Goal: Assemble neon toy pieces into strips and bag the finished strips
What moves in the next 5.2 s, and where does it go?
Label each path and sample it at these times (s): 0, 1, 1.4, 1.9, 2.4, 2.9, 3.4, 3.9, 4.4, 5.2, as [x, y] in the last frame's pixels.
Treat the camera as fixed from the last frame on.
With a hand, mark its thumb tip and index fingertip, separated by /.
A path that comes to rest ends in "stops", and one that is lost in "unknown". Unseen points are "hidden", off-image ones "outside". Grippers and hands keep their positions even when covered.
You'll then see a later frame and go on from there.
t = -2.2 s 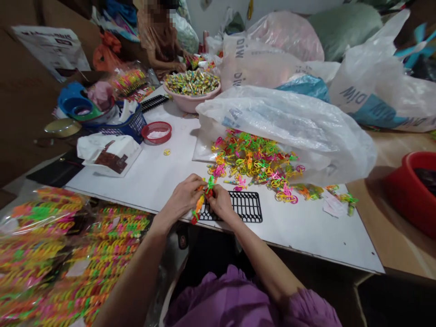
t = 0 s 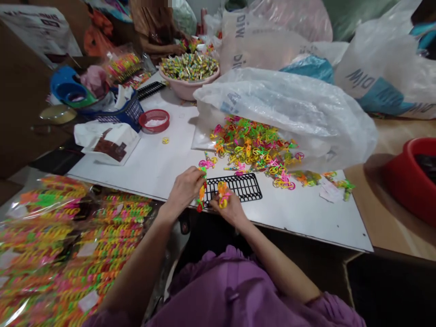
black plastic grid rack: [231, 190] [232, 192] [231, 192] [221, 187] [225, 188] [224, 195] [224, 191] [216, 184] [218, 185] [221, 189]
green toy bicycle: [203, 173] [202, 183] [201, 180] [191, 172] hidden hidden hidden hidden hidden hidden
orange and yellow toy bicycle: [223, 194] [207, 200] [204, 198] [193, 193] [197, 197] hidden hidden hidden hidden hidden
pink toy bicycle: [208, 163] [208, 163] [201, 152] [208, 160] [201, 167] [198, 160] [199, 150] [194, 160] [190, 170] [190, 163]
orange and green toy bicycle: hidden hidden hidden hidden hidden hidden [221, 137] [202, 164] [216, 183] [197, 193]
left hand: [205, 177]/[207, 174] [208, 208]/[215, 204] [203, 211]/[211, 206] [190, 191]/[193, 182] [198, 176]/[203, 173] [201, 180]/[205, 179] [199, 180]/[203, 179] [214, 163]/[208, 166] [187, 176]/[185, 167] [199, 202]/[203, 199]
right hand: [214, 198]/[219, 194] [212, 205]/[209, 204] [205, 159]/[206, 159] [216, 161]/[216, 162] [205, 182]/[201, 180] [204, 186]/[203, 185] [226, 144]/[224, 144] [209, 178]/[213, 176] [207, 191]/[211, 189] [204, 203]/[203, 202]

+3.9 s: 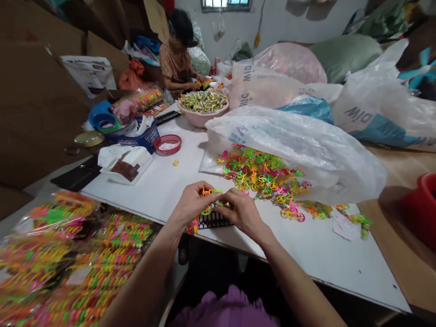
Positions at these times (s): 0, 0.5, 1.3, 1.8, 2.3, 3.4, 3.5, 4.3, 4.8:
black plastic grid rack: [222, 214] [224, 214] [226, 219] [225, 217] [224, 217] [213, 213] [213, 213] [220, 215] [223, 227]
orange and green toy bicycle: [211, 195] [222, 213] [202, 223] [203, 227] [201, 228] [190, 220] [190, 220] hidden hidden
pink and yellow toy bicycle: hidden hidden [218, 154] [218, 154] [218, 154] [201, 185] [202, 180] [205, 201] [207, 202]
pink toy bicycle with yellow wheels: hidden [243, 198] [243, 198] [243, 198] [243, 198] [243, 198] [243, 198] [243, 198] [227, 194]
left hand: [221, 193]/[215, 195] [195, 206]/[193, 196] [203, 233]/[208, 229] [207, 204]/[208, 198] [203, 205]/[207, 206] [208, 182]/[207, 183] [211, 181]/[209, 179] [202, 204]/[205, 198] [207, 216]/[207, 215]
right hand: [215, 208]/[219, 205] [212, 220]/[216, 218] [208, 233]/[206, 232] [217, 184]/[215, 183] [231, 170]/[229, 170] [208, 199]/[211, 196] [208, 198]/[212, 195] [206, 207]/[203, 206] [227, 209]/[223, 205]

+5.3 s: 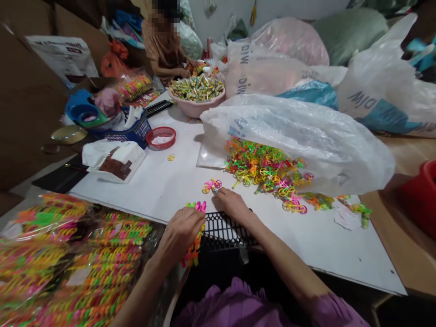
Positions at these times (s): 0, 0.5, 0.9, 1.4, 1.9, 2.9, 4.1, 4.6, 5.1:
black plastic grid rack: [223, 231] [218, 219] [218, 201] [219, 201] [218, 203] [219, 209] [220, 210] [224, 211] [222, 216]
pink and yellow toy bicycle: [204, 208] [200, 196] [196, 187] [197, 187] [198, 188] hidden hidden hidden hidden
pink toy bicycle with yellow wheels: [212, 186] [216, 177] [212, 205] [205, 208] [203, 208] hidden hidden hidden hidden
yellow toy bicycle: hidden hidden hidden hidden [232, 166] [213, 192] [206, 192] [206, 193] [206, 197]
left hand: [204, 218]/[206, 216] [203, 203]/[204, 204] [195, 210]/[198, 203] [211, 218]/[212, 211] [205, 221]/[208, 218] [198, 195]/[204, 192] [206, 204]/[209, 200] [207, 204]/[209, 199] [198, 212]/[207, 205]
right hand: [219, 197]/[214, 197] [217, 184]/[221, 184] [205, 213]/[205, 211] [207, 219]/[205, 216] [236, 183]/[231, 184] [207, 196]/[208, 194] [231, 161]/[228, 158] [204, 206]/[205, 206] [235, 153]/[234, 154]

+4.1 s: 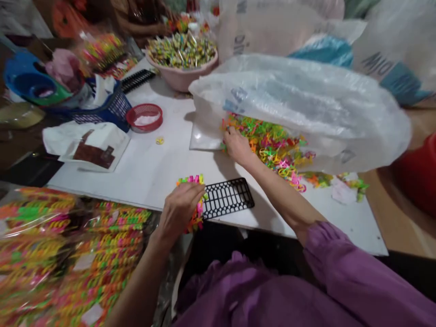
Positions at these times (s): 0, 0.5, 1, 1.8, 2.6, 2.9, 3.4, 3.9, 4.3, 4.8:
black plastic grid rack: [219, 200] [222, 200] [220, 205] [210, 198] [206, 188] [204, 191] [210, 189] [209, 197] [210, 199] [213, 196]
yellow toy bicycle: [202, 183] [202, 183] [202, 187] [195, 180] [189, 173] [188, 175] [194, 175] [191, 180] hidden hidden
green and red toy bicycle: hidden hidden [225, 145] [213, 163] [211, 190] [206, 192] [200, 196] [196, 202] [198, 216] hidden
green toy bicycle with pink wheels: hidden hidden hidden [207, 167] [209, 166] [209, 166] [209, 166] [212, 169] [208, 185] [198, 182]
left hand: [202, 196]/[205, 190] [203, 196]/[206, 189] [195, 203]/[204, 196] [194, 190]/[199, 185] [212, 214]/[212, 215] [190, 215]/[191, 208] [203, 209]/[206, 201] [196, 217]/[201, 210] [195, 187]/[201, 184] [203, 189]/[203, 181]
right hand: [228, 147]/[224, 143] [201, 196]/[202, 196] [232, 137]/[230, 138] [215, 167]/[218, 166] [208, 201]/[209, 201] unknown

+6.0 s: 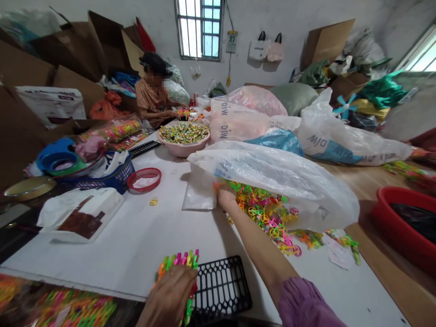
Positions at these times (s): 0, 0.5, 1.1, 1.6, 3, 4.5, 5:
black plastic grid rack: [208, 290] [191, 265] [193, 264] [197, 257] [195, 277] [202, 285] [197, 274]
green toy bicycle with pink wheels: [195, 262] [175, 243] hidden hidden hidden hidden hidden
orange and pink toy bicycle: hidden [202, 226] [201, 264] [192, 275] [186, 290] hidden hidden
yellow and orange toy bicycle: hidden hidden [202, 227] [202, 227] [204, 255] [193, 257] [187, 249]
orange toy bicycle with yellow wheels: hidden hidden [219, 225] [219, 225] [219, 225] [205, 238] [205, 238]
left hand: [190, 281]/[199, 273] [179, 249]/[182, 248] [175, 257]/[180, 249] [195, 292]/[195, 276] outside [192, 271]/[197, 267] [187, 260]/[191, 255]
right hand: [221, 193]/[220, 194] [209, 238]/[210, 235] [202, 267]/[200, 265] [194, 288]/[190, 286] [199, 263]/[200, 262] [214, 245]/[209, 244] [206, 245]/[211, 242]

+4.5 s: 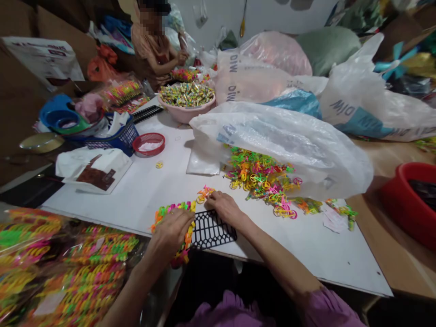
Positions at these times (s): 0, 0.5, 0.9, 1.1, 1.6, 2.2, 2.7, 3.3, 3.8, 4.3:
black plastic grid rack: [201, 230] [197, 222] [197, 217] [195, 213] [191, 212] [197, 212] [198, 216] [195, 225] [194, 224] [195, 217]
orange toy bicycle with yellow wheels: [205, 194] [204, 193] [205, 215] [193, 225] [188, 222] [190, 217] hidden hidden hidden hidden
yellow toy bicycle with dark pink wheels: hidden hidden hidden hidden hidden hidden hidden [206, 180] [209, 180] [207, 195]
left hand: [192, 218]/[197, 216] [188, 210]/[192, 207] [179, 206]/[185, 200] [187, 234]/[192, 224] [198, 233]/[196, 219] [196, 230]/[198, 223] [191, 205]/[193, 206] [188, 212]/[191, 209] [188, 208]/[190, 210] [192, 205]/[196, 201]
right hand: [214, 203]/[210, 202] [207, 201]/[211, 199] [196, 224]/[197, 223] [195, 229]/[193, 229] [195, 231]/[194, 230] [198, 229]/[196, 229] [224, 184]/[220, 182] [195, 197]/[195, 198] [211, 185]/[214, 185] [200, 207]/[197, 204]

